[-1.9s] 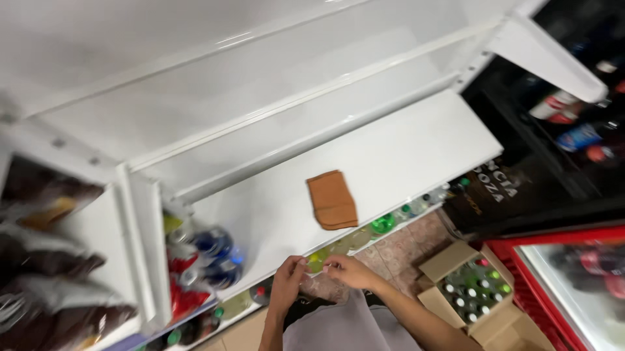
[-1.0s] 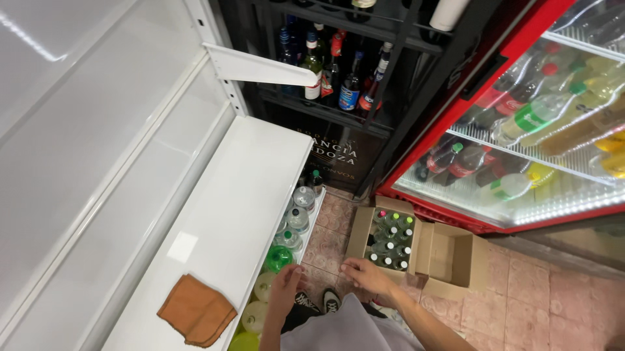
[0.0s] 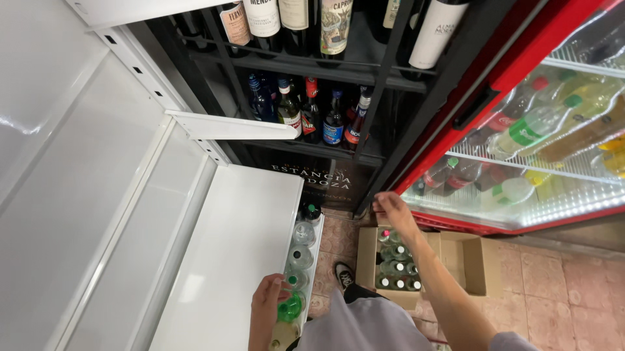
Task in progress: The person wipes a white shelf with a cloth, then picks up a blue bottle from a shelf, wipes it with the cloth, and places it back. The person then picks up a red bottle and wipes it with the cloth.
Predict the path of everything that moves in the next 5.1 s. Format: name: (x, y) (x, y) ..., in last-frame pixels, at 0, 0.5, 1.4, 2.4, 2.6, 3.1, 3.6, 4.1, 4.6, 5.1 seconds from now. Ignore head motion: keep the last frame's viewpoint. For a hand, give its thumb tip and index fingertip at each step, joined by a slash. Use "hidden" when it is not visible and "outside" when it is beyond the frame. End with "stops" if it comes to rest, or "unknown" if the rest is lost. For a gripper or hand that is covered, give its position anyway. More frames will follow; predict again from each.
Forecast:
red Bols liqueur bottle: (353, 131) (353, 131) (374, 136) (378, 127) (378, 131) (382, 139) (373, 202) (321, 244) (294, 259) (267, 310)
left hand: (278, 285)/(287, 285) (291, 266)/(297, 265) (298, 259)/(306, 258) (295, 266)/(303, 264) (294, 267)/(302, 265) (296, 268)/(303, 267) (327, 231)/(334, 230) (306, 254)/(323, 244) (290, 268)/(291, 249) (265, 324)/(268, 287)
right hand: (381, 202)/(376, 203) (369, 119)/(370, 112) (377, 122)/(379, 116) (380, 106)/(384, 113) (381, 111)/(384, 115) (385, 121)/(390, 129) (377, 170)/(377, 175) (301, 202)/(300, 211) (244, 242)/(250, 248) (193, 326)/(210, 330)

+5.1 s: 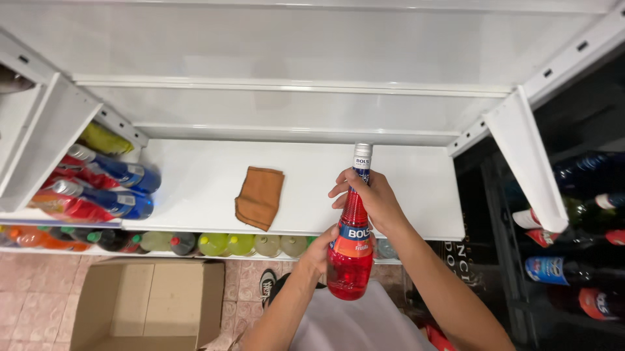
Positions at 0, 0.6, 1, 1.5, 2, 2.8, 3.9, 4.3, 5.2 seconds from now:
red Bols liqueur bottle: (353, 232) (233, 233) (160, 235) (172, 212) (189, 195) (190, 196) (186, 193) (189, 187) (173, 214)
orange-brown cloth: (260, 198) (262, 188) (263, 203) (275, 197) (184, 218) (172, 218) (194, 236) (208, 219) (215, 261)
left hand: (345, 234)/(371, 228) (217, 240)/(251, 228) (140, 242)/(187, 226) (148, 221)/(198, 212) (177, 208)/(208, 198) (175, 204)/(203, 184) (171, 207)/(203, 195) (179, 196)/(201, 181) (170, 162)/(182, 176)
right hand: (351, 175)/(341, 189) (258, 217)/(265, 210) (258, 226)/(264, 218) (278, 198)/(270, 188) (167, 229)/(205, 181) (162, 233)/(179, 194) (177, 250)/(230, 205) (202, 205)/(224, 192) (214, 220)/(146, 245)

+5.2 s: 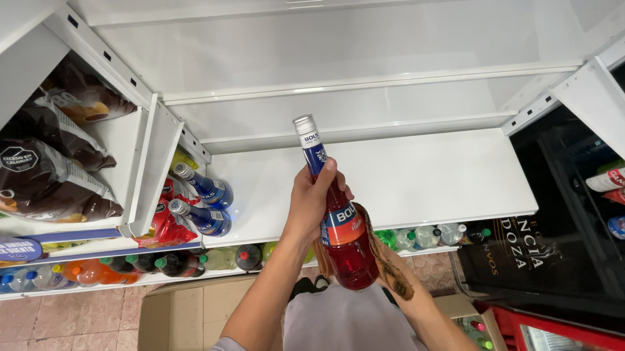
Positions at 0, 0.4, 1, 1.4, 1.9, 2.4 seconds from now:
red Bols liqueur bottle: (341, 214) (339, 224) (349, 222) (343, 213) (346, 215) (376, 222)
orange-brown cloth: (381, 255) (382, 255) (385, 261) (387, 246) (412, 213) (369, 191)
left hand: (334, 164)/(338, 177) (325, 170)/(336, 184) (318, 197)/(340, 169) (331, 211)/(341, 203) (344, 207)/(339, 191) (369, 210)/(364, 200)
right hand: (359, 218)/(304, 252) (371, 234)/(358, 229) (386, 268)/(354, 216) (389, 238)/(371, 227) (402, 213)/(392, 195) (364, 176)/(359, 165)

